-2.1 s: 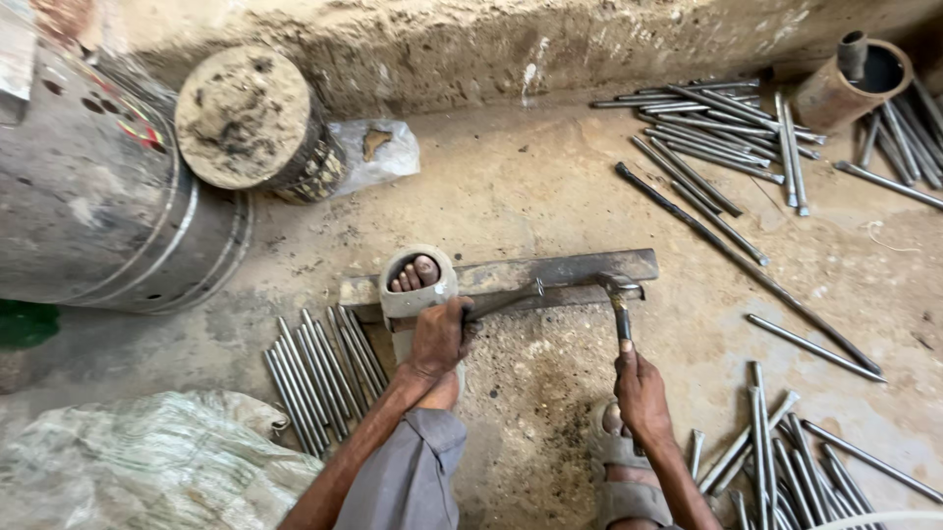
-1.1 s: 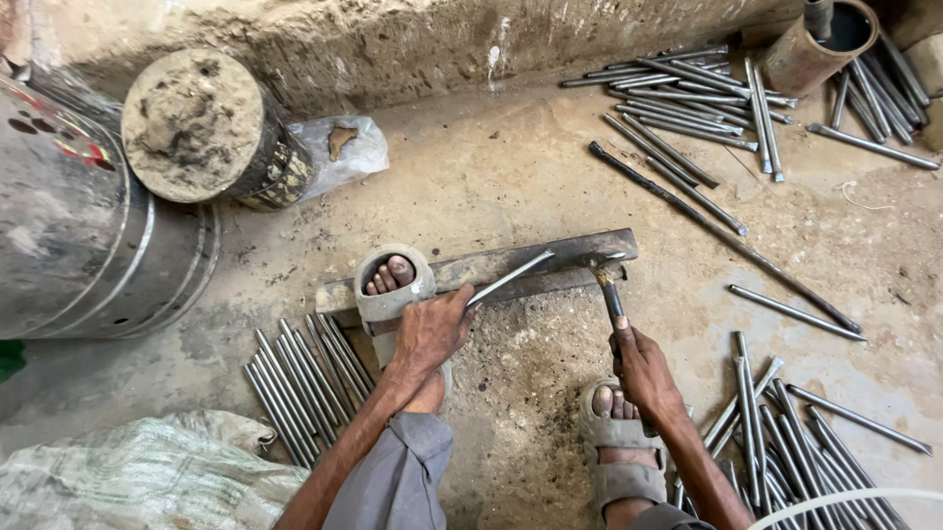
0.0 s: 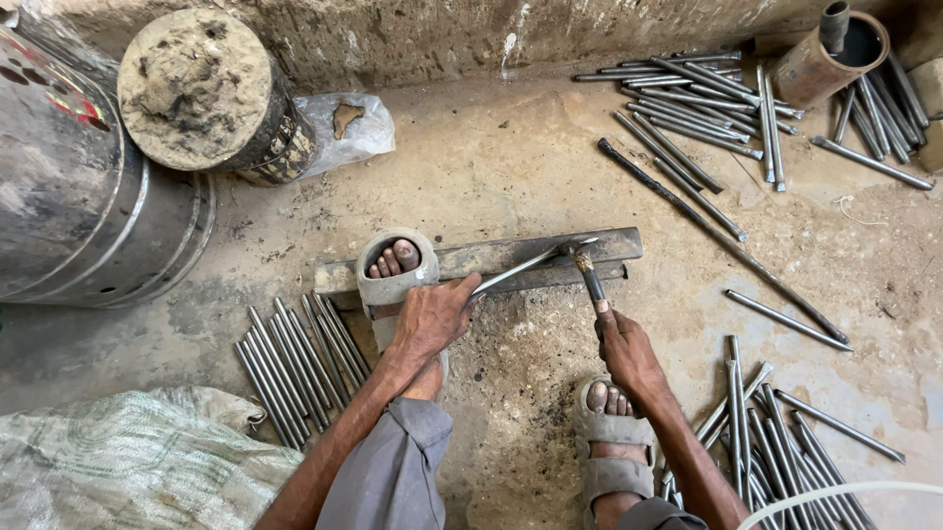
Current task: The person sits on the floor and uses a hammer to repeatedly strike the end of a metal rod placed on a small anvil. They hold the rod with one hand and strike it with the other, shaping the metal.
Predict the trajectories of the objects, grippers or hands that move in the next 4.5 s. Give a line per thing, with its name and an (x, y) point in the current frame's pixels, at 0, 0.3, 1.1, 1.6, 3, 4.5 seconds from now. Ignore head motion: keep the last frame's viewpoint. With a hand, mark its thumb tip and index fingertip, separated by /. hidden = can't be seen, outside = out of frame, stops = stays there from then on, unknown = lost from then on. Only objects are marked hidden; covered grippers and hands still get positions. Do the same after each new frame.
hammer with dark handle: (594, 287) (619, 276) (648, 271) (661, 266) (596, 292) (598, 290)
steel rod with flattened tip: (504, 275) (507, 274) (510, 274) (508, 274) (511, 278) (484, 295)
left hand: (472, 300)/(476, 283) (471, 302)/(474, 283) (464, 297)/(473, 286) (464, 295)/(470, 285) (481, 298)/(482, 286) (470, 303)/(458, 293)
right hand: (606, 314)/(595, 333) (631, 308)/(613, 327) (654, 306)/(626, 335) (657, 307)/(630, 329) (610, 322)/(598, 350) (608, 310)/(597, 345)

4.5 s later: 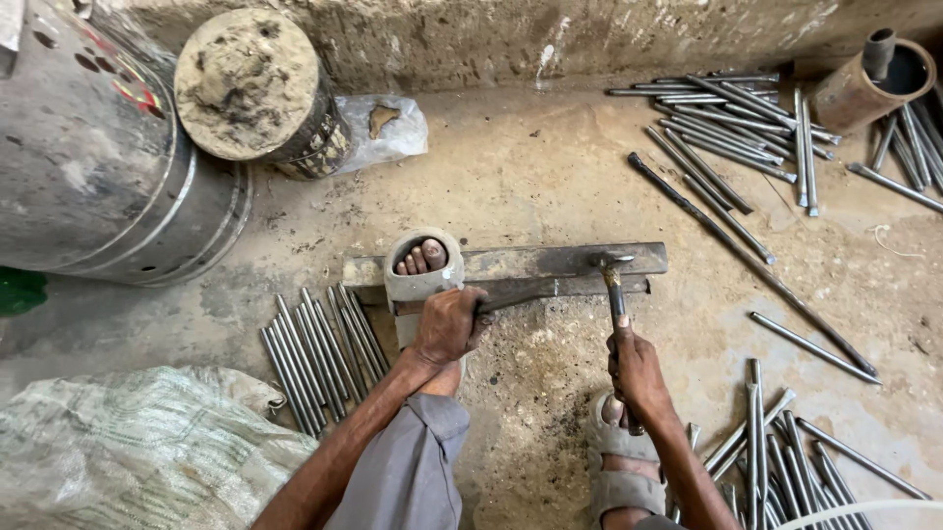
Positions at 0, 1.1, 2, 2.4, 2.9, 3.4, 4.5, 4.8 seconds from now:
steel rod with flattened tip: (504, 300) (522, 288) (528, 277) stops
left hand: (489, 307)/(479, 296) (495, 309)/(482, 292) (498, 296)/(488, 290) (499, 298)/(488, 293) (499, 300)/(491, 293) (498, 300)/(490, 292) (500, 299)/(490, 293) (511, 300)/(496, 293)

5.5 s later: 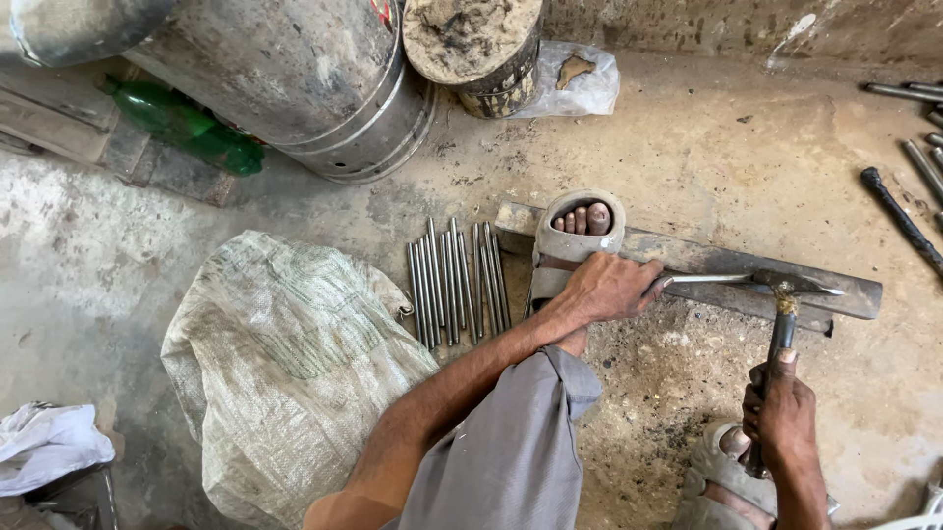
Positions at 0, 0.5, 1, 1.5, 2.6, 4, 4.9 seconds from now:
hammer with dark handle: (782, 334) (783, 334) (783, 340) (790, 338) (787, 339) (741, 329) (737, 325)
steel rod with flattened tip: (693, 278) (694, 278) (694, 278) (704, 278) (701, 278) (664, 271) (661, 269)
left hand: (660, 285)/(644, 277) (661, 287)/(647, 271) (659, 287)/(641, 276) (674, 282)/(658, 271) (672, 286)/(659, 272) (627, 278)/(615, 267) (626, 276)/(611, 267)
right hand: (782, 360)/(750, 386) (785, 359)/(752, 386) (783, 367)/(749, 389) (774, 358)/(753, 384) (783, 364)/(753, 388) (743, 358)/(711, 381) (737, 352)/(709, 382)

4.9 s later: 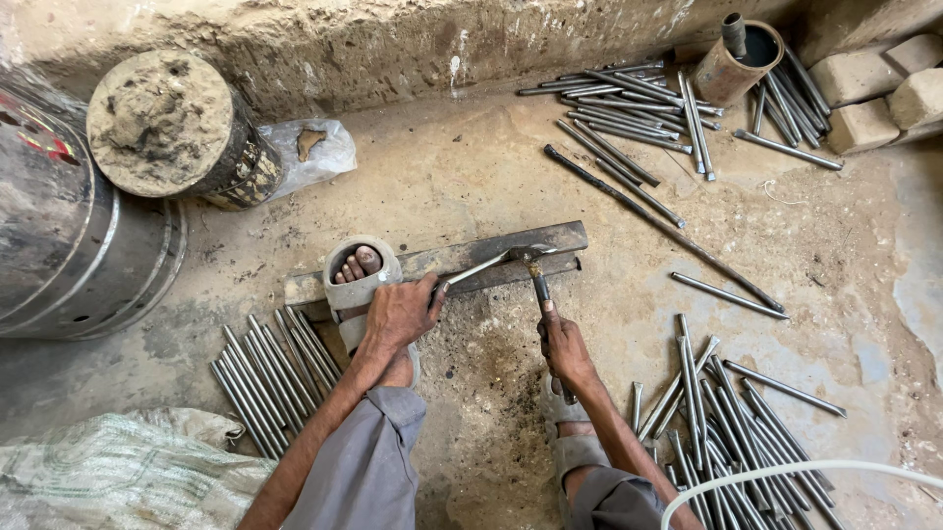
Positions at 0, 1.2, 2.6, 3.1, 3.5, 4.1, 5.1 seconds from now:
hammer with dark handle: (541, 289) (545, 291) (557, 280) (579, 312) (615, 323) (577, 329) (576, 329)
steel rod with flattened tip: (466, 272) (470, 273) (476, 267) (485, 262) (484, 263) (473, 273) (464, 266)
left hand: (443, 291)/(428, 289) (444, 292)/(430, 293) (459, 281)/(444, 280) (470, 274)/(453, 272) (469, 273)/(451, 268) (455, 285)/(444, 271) (444, 287)/(433, 272)
right hand: (551, 309)/(546, 342) (554, 313)/(546, 343) (568, 299)/(558, 328) (592, 329)/(590, 360) (618, 334)/(605, 354) (577, 351)/(594, 349) (575, 350)/(593, 348)

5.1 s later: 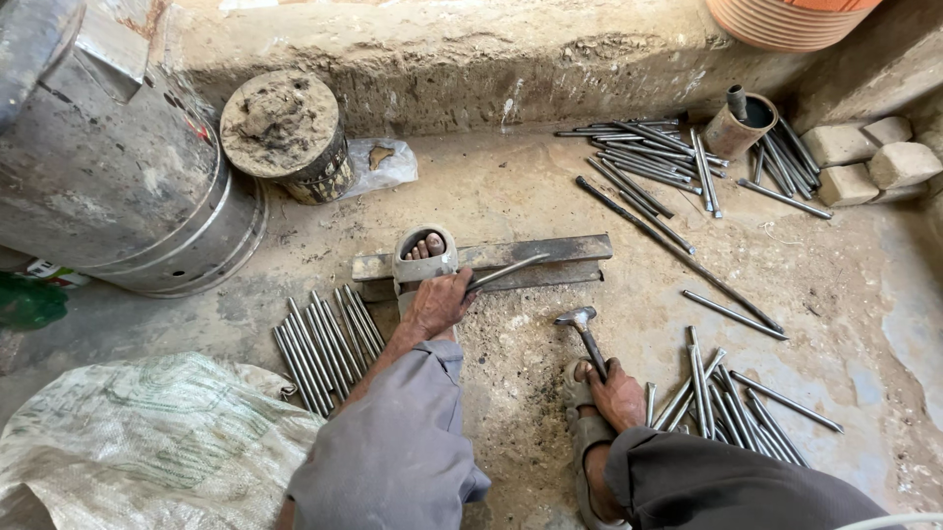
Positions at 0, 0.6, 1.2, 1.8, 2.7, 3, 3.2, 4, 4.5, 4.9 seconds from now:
hammer with dark handle: (591, 347) (592, 350) (590, 349) (591, 349) (590, 350) (589, 350) (589, 351) (555, 342) (574, 352) (588, 365)
steel rod with flattened tip: (498, 272) (497, 275) (497, 275) (497, 275) (495, 277) (495, 278) (494, 278) (452, 275) (489, 272) (509, 278)
left hand: (479, 290)/(470, 276) (476, 295)/(467, 279) (475, 295)/(467, 279) (473, 295)/(465, 281) (471, 298)/(463, 283) (473, 297)/(464, 282) (470, 298)/(462, 282) (432, 292)/(421, 278) (469, 285)/(469, 269) (485, 292)/(474, 285)
right hand: (590, 365)/(606, 367) (588, 366)/(605, 368) (588, 365)/(604, 369) (587, 366)/(604, 369) (586, 367)/(604, 369) (588, 368)/(603, 369) (587, 368)/(603, 369) (549, 361)/(565, 367) (571, 369)/(584, 376) (587, 380)/(595, 392)

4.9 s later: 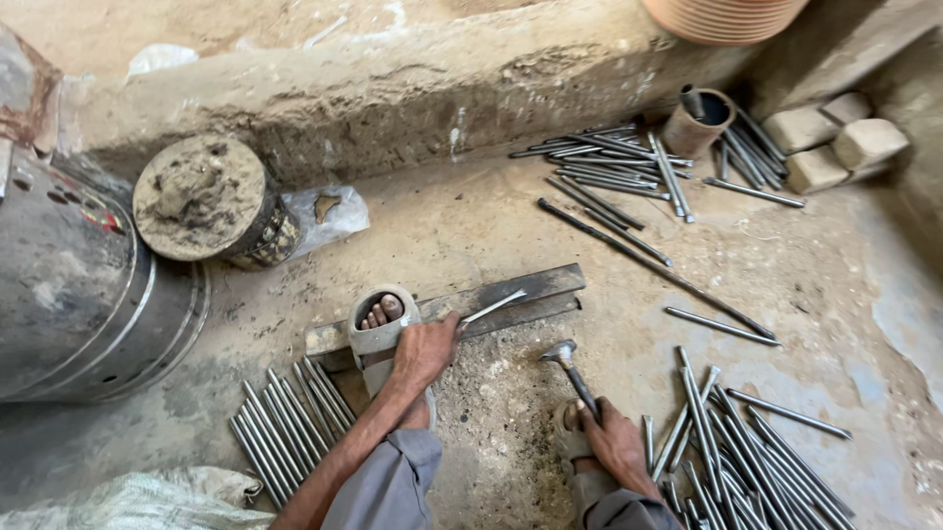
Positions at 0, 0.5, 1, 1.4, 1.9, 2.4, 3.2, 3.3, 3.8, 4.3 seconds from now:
hammer with dark handle: (581, 387) (585, 335) (575, 325) (560, 316) (551, 309) (547, 308) (557, 310) (567, 323) (578, 332) (584, 315)
right hand: (582, 404)/(592, 414) (594, 361)/(586, 387) (588, 346)/(583, 369) (567, 327)/(566, 354) (561, 324)/(557, 347) (558, 322)/(557, 348) (571, 334)/(565, 356) (573, 341)/(567, 367) (587, 356)/(578, 379) (591, 343)/(583, 366)

